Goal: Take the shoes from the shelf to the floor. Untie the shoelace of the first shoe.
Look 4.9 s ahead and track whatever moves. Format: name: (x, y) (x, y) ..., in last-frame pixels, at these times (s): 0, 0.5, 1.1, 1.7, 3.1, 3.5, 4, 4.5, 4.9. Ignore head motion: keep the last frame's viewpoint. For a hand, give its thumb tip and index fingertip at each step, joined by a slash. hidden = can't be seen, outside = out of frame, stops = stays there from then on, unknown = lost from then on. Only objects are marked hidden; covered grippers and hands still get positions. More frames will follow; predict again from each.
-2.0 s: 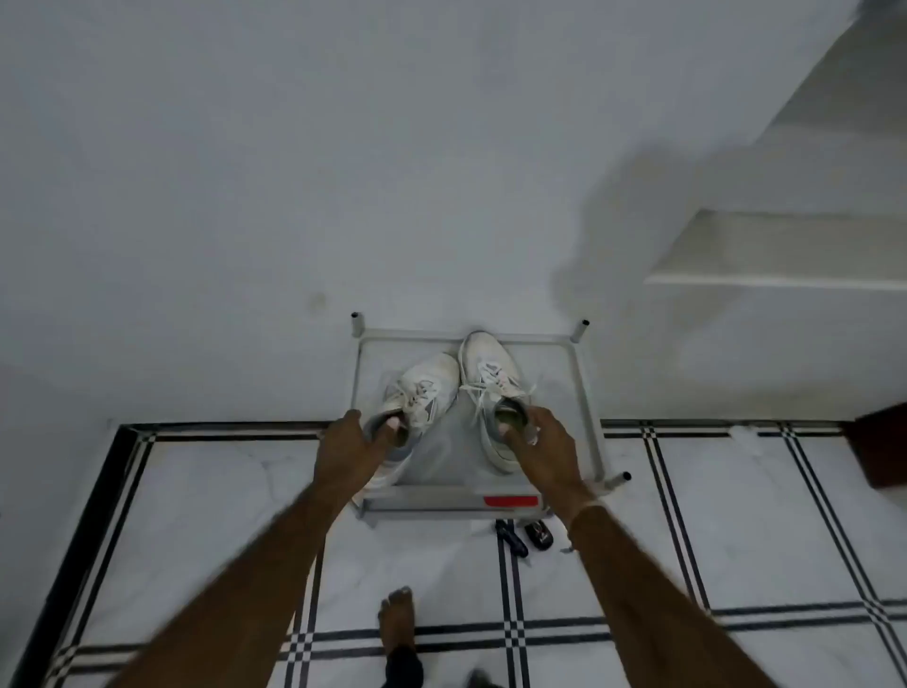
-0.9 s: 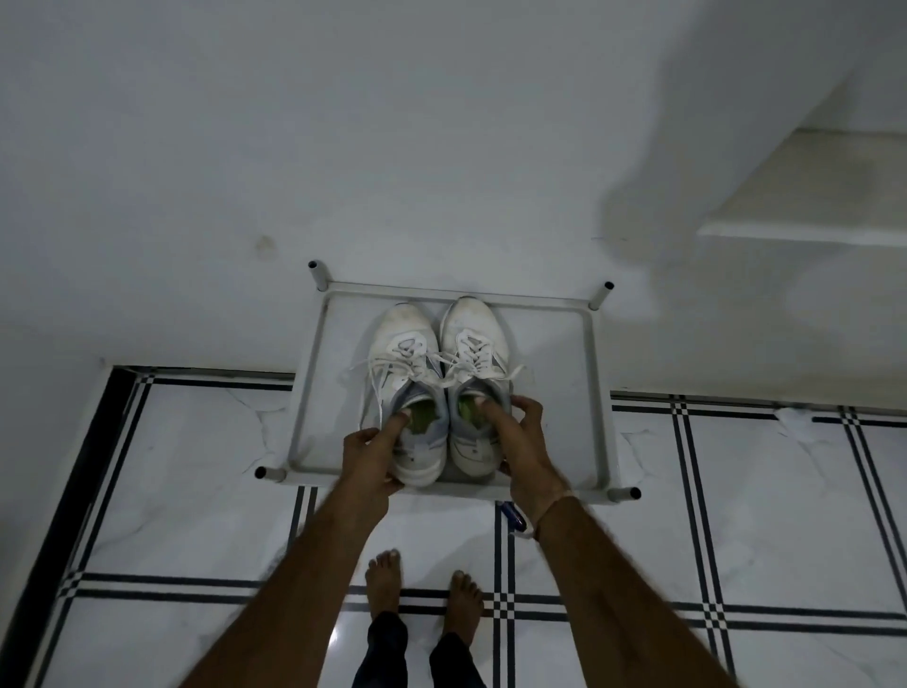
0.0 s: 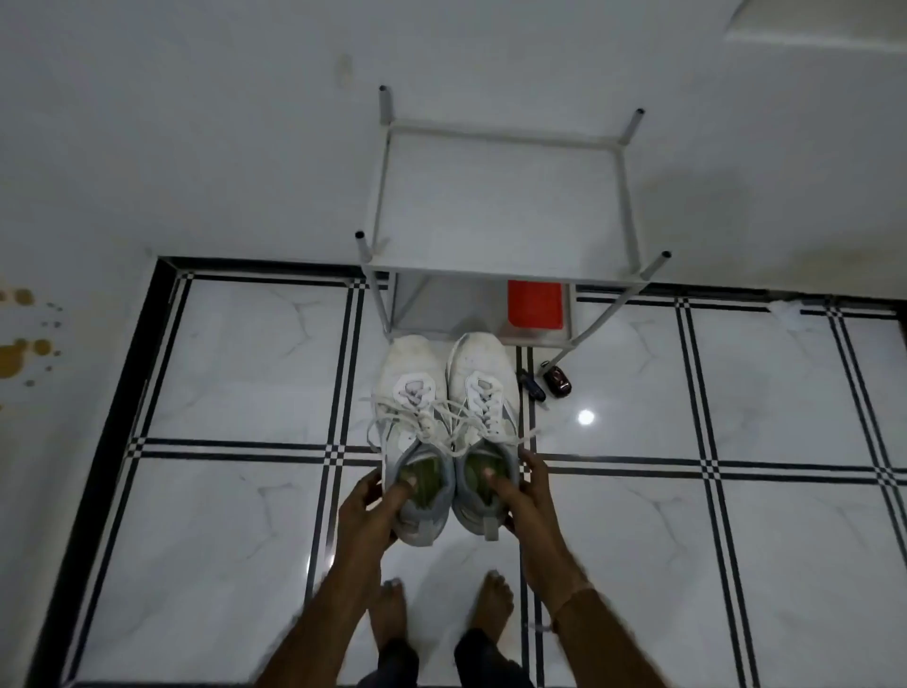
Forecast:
white sneaker with green insole: (415, 436) (432, 457) (442, 468) (445, 488) (427, 508) stops
white sneaker with green insole: (483, 431) (463, 441) (467, 440) (483, 445) (489, 456) stops
white shoelace: (415, 413) (427, 430) (433, 433) (434, 444) (430, 459) stops
left hand: (415, 483)/(404, 472) (425, 462)/(424, 461) (431, 451)/(421, 444) (431, 458)/(420, 450) (430, 464)/(428, 469) (384, 434)/(391, 436) (431, 475)/(418, 466) (432, 479)/(426, 472) (432, 478)/(428, 467)
right hand: (488, 480)/(508, 451) (466, 460)/(477, 448) (469, 452)/(478, 440) (463, 454)/(484, 427) (436, 457)/(434, 455) (435, 475)/(434, 464) (436, 460)/(436, 466) (429, 474)/(435, 472) (437, 457)/(437, 465)

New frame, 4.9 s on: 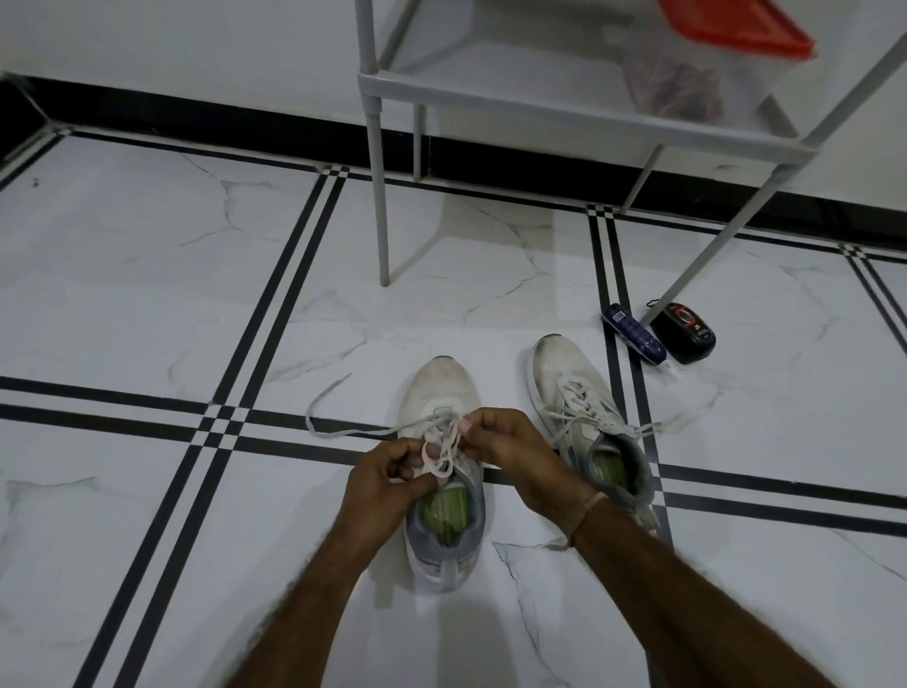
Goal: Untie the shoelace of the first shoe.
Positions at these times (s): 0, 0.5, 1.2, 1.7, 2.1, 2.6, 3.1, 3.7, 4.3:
white sneaker with green insole: (444, 471) (444, 471) (444, 471) (444, 471) (444, 471) (444, 471) (444, 471) (469, 514) (465, 483)
white shoelace: (444, 441) (443, 445) (456, 454) (455, 461) (456, 463) (453, 456) (460, 457) (457, 450) (442, 439)
left hand: (440, 478)/(433, 451) (416, 425)/(413, 435) (464, 490)/(453, 464) (463, 489)/(454, 477) (455, 491)/(448, 473) (447, 474)/(454, 469) (298, 457)/(300, 449) (453, 477)/(435, 449) (436, 451)/(439, 453)
right hand: (458, 422)/(458, 439) (468, 446)/(455, 441) (478, 398)/(479, 399) (466, 480)/(476, 478) (470, 480)/(472, 487) (461, 477)/(470, 480) (580, 380)/(578, 379) (477, 482)/(493, 450) (470, 478)/(484, 475)

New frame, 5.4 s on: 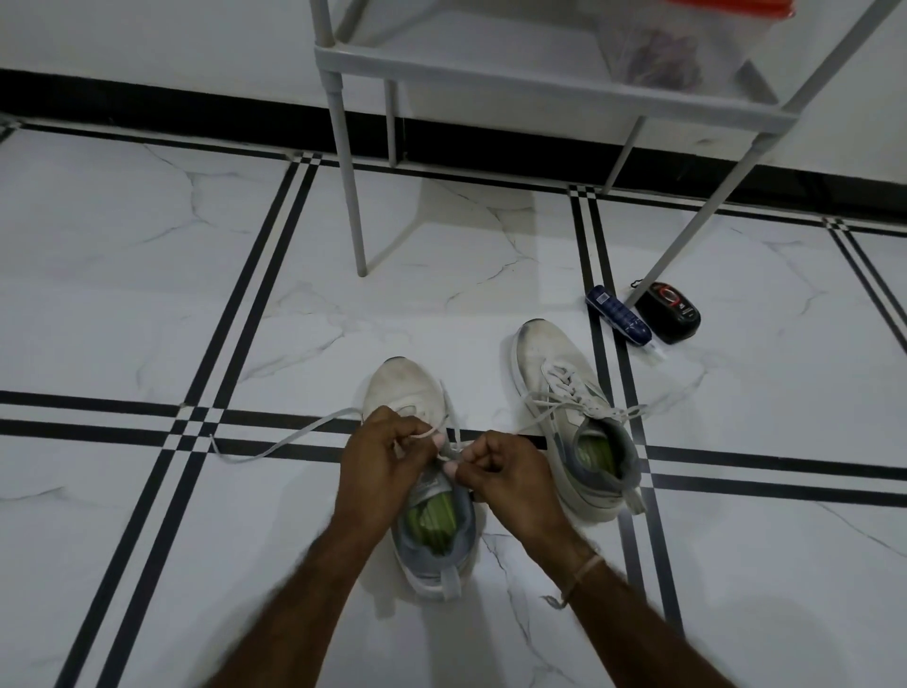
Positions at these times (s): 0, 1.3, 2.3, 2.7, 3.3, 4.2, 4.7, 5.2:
white sneaker with green insole: (422, 477) (425, 476) (413, 475) (419, 483) (416, 481) (422, 480) (414, 460) (410, 475)
white shoelace: (428, 433) (419, 439) (408, 436) (420, 437) (421, 438) (429, 444) (413, 427) (414, 442)
left hand: (445, 435)/(441, 429) (425, 443)/(421, 441) (404, 474)/(400, 477) (397, 465)/(399, 460) (396, 470)/(400, 465) (418, 451)/(420, 443) (411, 433)/(410, 429) (427, 450)/(414, 446)
right hand: (448, 470)/(465, 468) (451, 468)/(466, 468) (415, 462)/(419, 458) (414, 479)/(422, 463) (430, 417)/(432, 441) (431, 485)/(451, 470) (427, 465)/(439, 455) (437, 464)/(450, 474)

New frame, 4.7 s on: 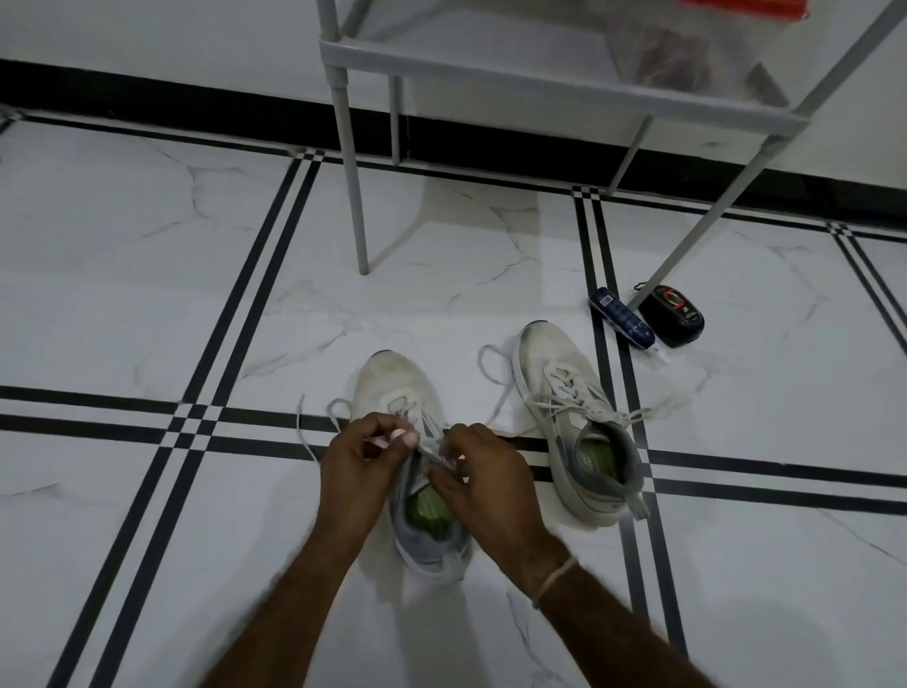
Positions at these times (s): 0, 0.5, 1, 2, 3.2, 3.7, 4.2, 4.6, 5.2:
white sneaker with green insole: (415, 462) (412, 478) (414, 478) (418, 478) (423, 490) (422, 490) (426, 491) (427, 501) (393, 505)
white shoelace: (414, 428) (414, 444) (411, 441) (409, 446) (415, 446) (421, 444) (417, 445) (433, 457) (392, 453)
left hand: (412, 435)/(411, 430) (428, 452)/(415, 448) (389, 435)/(390, 438) (341, 421)/(345, 431) (400, 471)/(394, 476) (396, 471)/(389, 482) (396, 478)/(389, 491) (402, 494)/(388, 504) (370, 486)/(361, 449)
right hand: (427, 467)/(440, 457) (437, 466)/(451, 476) (439, 471)/(453, 480) (448, 472)/(458, 480) (407, 468)/(421, 458) (415, 458)/(426, 458) (407, 450)/(415, 464) (453, 407)/(458, 419) (410, 476)/(427, 435)

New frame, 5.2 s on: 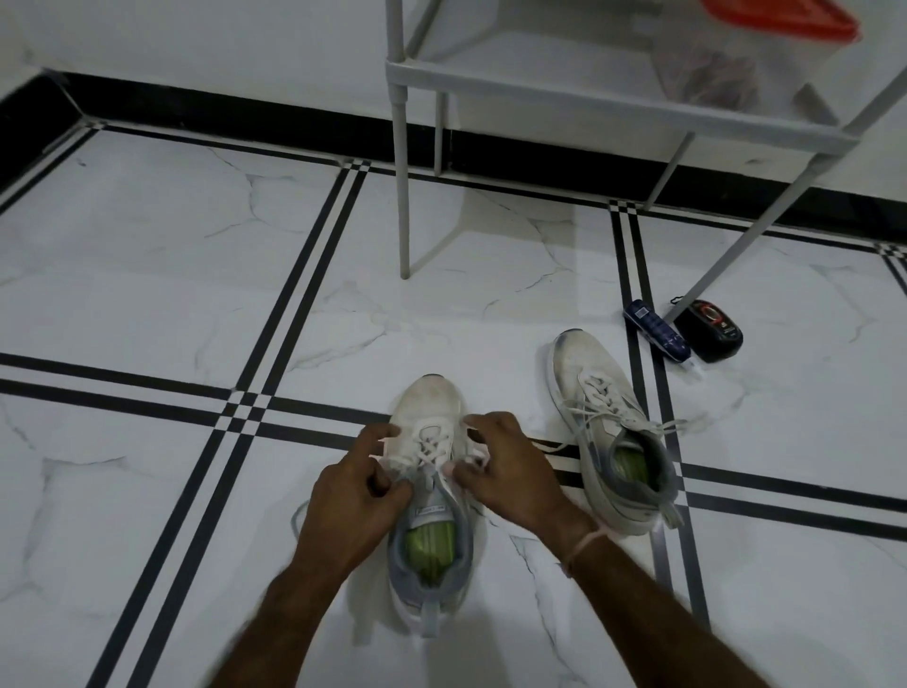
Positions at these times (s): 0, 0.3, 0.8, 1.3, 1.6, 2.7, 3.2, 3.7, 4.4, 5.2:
white shoelace: (431, 447) (435, 455) (434, 449) (419, 445) (410, 444) (422, 458) (412, 458) (417, 453) (421, 451) (434, 457)
left hand: (409, 476)/(403, 441) (431, 467)/(430, 450) (424, 448)/(419, 449) (419, 428)/(412, 436) (405, 446)/(397, 448) (432, 476)/(415, 467) (376, 453)/(341, 447) (393, 486)/(393, 490) (399, 488)/(390, 499) (404, 495)/(393, 504)
right hand: (447, 471)/(462, 433) (431, 509)/(454, 489) (455, 477)/(456, 487) (437, 467)/(448, 482) (436, 468)/(449, 485) (442, 475)/(452, 497) (438, 481)/(438, 457) (434, 439)/(438, 452) (441, 425)/(429, 445) (482, 423)/(480, 446)

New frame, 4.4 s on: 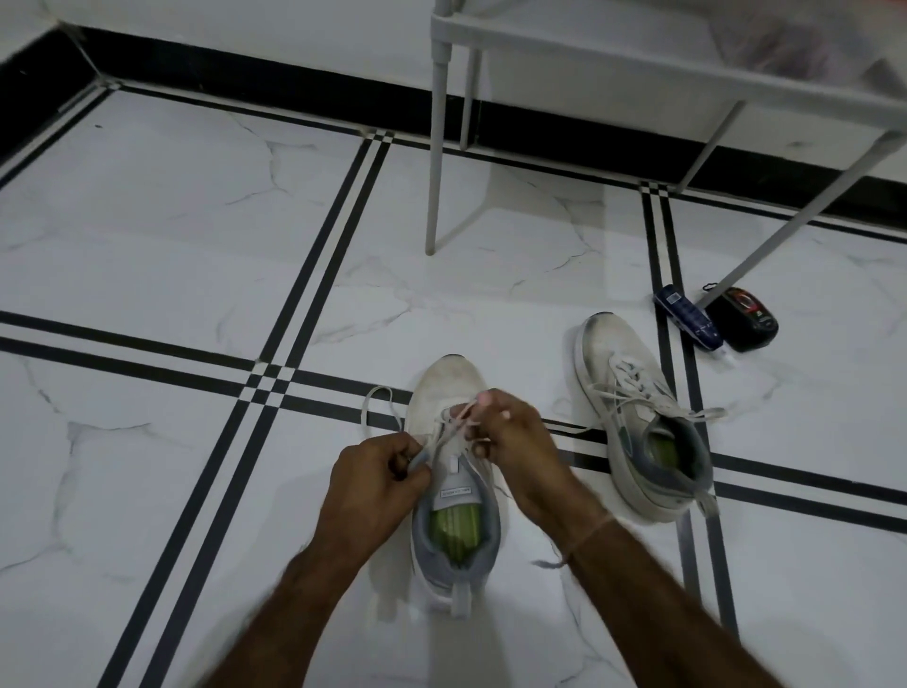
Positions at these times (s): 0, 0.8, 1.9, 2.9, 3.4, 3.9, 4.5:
white sneaker with green insole: (453, 479) (459, 485) (449, 488) (445, 488) (443, 492) stops
white shoelace: (452, 428) (464, 435) (458, 436) (442, 433) (438, 427) (436, 431) (437, 444)
left hand: (428, 465)/(419, 475) (433, 472)/(423, 480) (427, 474)/(407, 482) (421, 423)/(424, 423) (390, 390)/(402, 397) (395, 381)/(408, 396) (389, 401)/(394, 413)
right hand: (472, 403)/(461, 423) (514, 403)/(513, 426) (499, 427)/(497, 443) (479, 463)/(484, 477) (462, 451)/(485, 476) (467, 458)/(483, 483) (467, 459)/(481, 483)

